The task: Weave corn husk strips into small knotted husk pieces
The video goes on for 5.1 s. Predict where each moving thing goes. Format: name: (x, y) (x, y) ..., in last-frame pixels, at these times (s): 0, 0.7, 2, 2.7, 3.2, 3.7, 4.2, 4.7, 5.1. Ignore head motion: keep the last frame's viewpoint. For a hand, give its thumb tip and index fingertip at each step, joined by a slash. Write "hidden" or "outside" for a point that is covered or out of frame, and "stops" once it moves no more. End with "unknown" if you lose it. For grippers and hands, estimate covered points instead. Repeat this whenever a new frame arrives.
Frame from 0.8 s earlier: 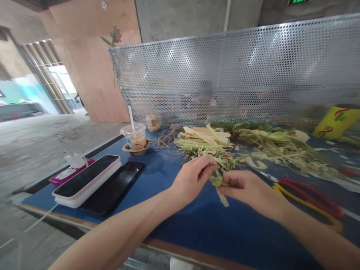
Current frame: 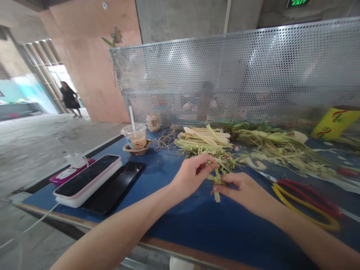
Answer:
knotted green corn husk piece: (217, 179) (216, 174) (224, 167) (227, 170) (223, 170) (223, 175) (219, 174) stops
left hand: (215, 166)/(215, 168) (208, 153)/(206, 159) (213, 164)/(199, 159) (231, 188)/(220, 202) (231, 187)/(220, 172) (230, 180)/(222, 184) (225, 175)/(222, 181) (221, 172)/(215, 180) (224, 171)/(216, 179)
right hand: (212, 187)/(216, 198) (216, 180)/(217, 196) (219, 173)/(217, 175) (224, 166)/(226, 174) (224, 168)/(217, 167) (225, 169)/(218, 166) (229, 166)/(223, 161) (217, 184)/(230, 200) (223, 188)/(242, 203)

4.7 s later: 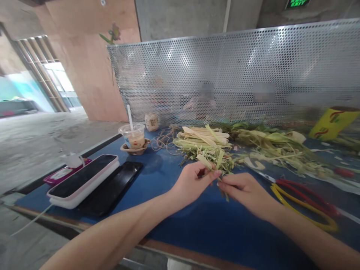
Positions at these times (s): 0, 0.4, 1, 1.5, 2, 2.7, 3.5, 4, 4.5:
left hand: (221, 173)/(215, 180) (224, 172)/(215, 180) (214, 161)/(218, 167) (219, 170)/(213, 165) (219, 170)/(215, 164) (222, 177)/(217, 173) (222, 176)/(224, 177) (221, 172)/(223, 180) (217, 166)/(217, 175)
right hand: (217, 184)/(230, 201) (223, 189)/(242, 203) (227, 178)/(214, 177) (226, 174)/(216, 170) (221, 170)/(216, 164) (224, 181)/(220, 184) (227, 171)/(224, 175) (228, 176)/(219, 181) (221, 175)/(220, 175)

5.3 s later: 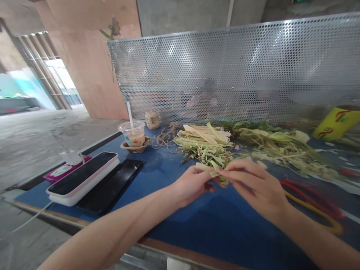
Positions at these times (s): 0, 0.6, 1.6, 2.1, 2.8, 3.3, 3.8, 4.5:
knotted green corn husk piece: (219, 177) (228, 180) (232, 193) (231, 194) (228, 198) (227, 193) (230, 174) (228, 179)
left hand: (225, 170)/(224, 179) (233, 189)/(234, 193) (232, 197)/(239, 203) (228, 194)/(239, 199) (228, 194)/(236, 200) (234, 187)/(231, 195) (228, 175)/(230, 183) (230, 173)/(234, 179)
right hand: (233, 177)/(221, 176) (231, 177)/(222, 168) (239, 193)/(235, 201) (244, 200)/(236, 209) (242, 205)/(237, 215) (236, 193)/(231, 201) (235, 180)/(235, 180) (235, 170)/(230, 165)

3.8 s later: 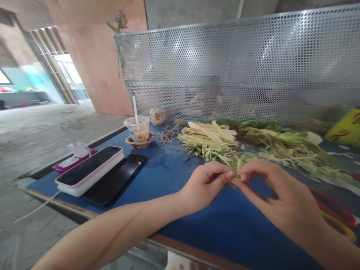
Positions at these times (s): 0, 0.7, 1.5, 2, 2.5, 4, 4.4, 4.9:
left hand: (235, 174)/(236, 183) (238, 172)/(241, 179) (230, 161)/(239, 159) (234, 170)/(240, 160) (237, 177)/(241, 165) (233, 173)/(243, 153) (232, 166)/(236, 165) (225, 161)/(222, 166)
right hand: (243, 179)/(242, 179) (242, 169)/(237, 164) (245, 174)/(243, 171) (231, 186)/(234, 168) (228, 181)/(234, 180) (251, 177)/(247, 178) (254, 174)/(251, 179) (252, 174)/(248, 176)

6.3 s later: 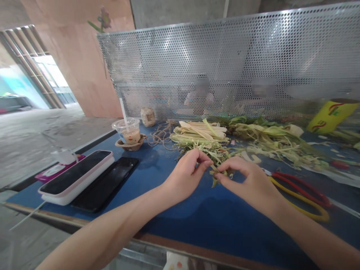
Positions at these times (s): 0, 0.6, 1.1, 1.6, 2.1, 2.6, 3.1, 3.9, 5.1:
knotted green corn husk piece: (219, 173) (222, 170) (223, 171) (223, 167) (221, 168) (213, 174) (213, 174) (212, 168) (215, 181)
left hand: (209, 162)/(209, 166) (215, 169)/(213, 159) (220, 169)/(212, 156) (213, 168)/(207, 141) (219, 169)/(218, 162) (211, 160)/(206, 165) (212, 163)/(204, 167) (213, 161)/(205, 164) (221, 200)/(203, 148)
right hand: (218, 175)/(217, 179) (218, 173)/(224, 180) (216, 174)/(222, 178) (219, 170)/(224, 174) (215, 176)/(220, 170) (220, 175)/(219, 171) (224, 177)/(224, 183) (225, 171)/(225, 177) (214, 175)/(216, 173)

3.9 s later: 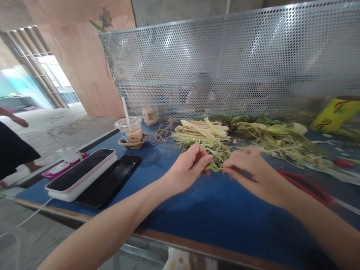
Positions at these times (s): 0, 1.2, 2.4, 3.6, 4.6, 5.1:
knotted green corn husk piece: (214, 167) (217, 179) (226, 166) (222, 162) (219, 172) (221, 173)
left hand: (215, 160)/(207, 162) (223, 197)/(205, 147) (224, 168)/(210, 170) (221, 172)/(212, 164) (229, 178)/(222, 173) (225, 176)/(221, 174)
right hand: (227, 169)/(227, 176) (216, 173)/(218, 171) (230, 153)/(228, 161) (217, 167)/(222, 167) (219, 166)/(229, 171) (222, 158)/(231, 168)

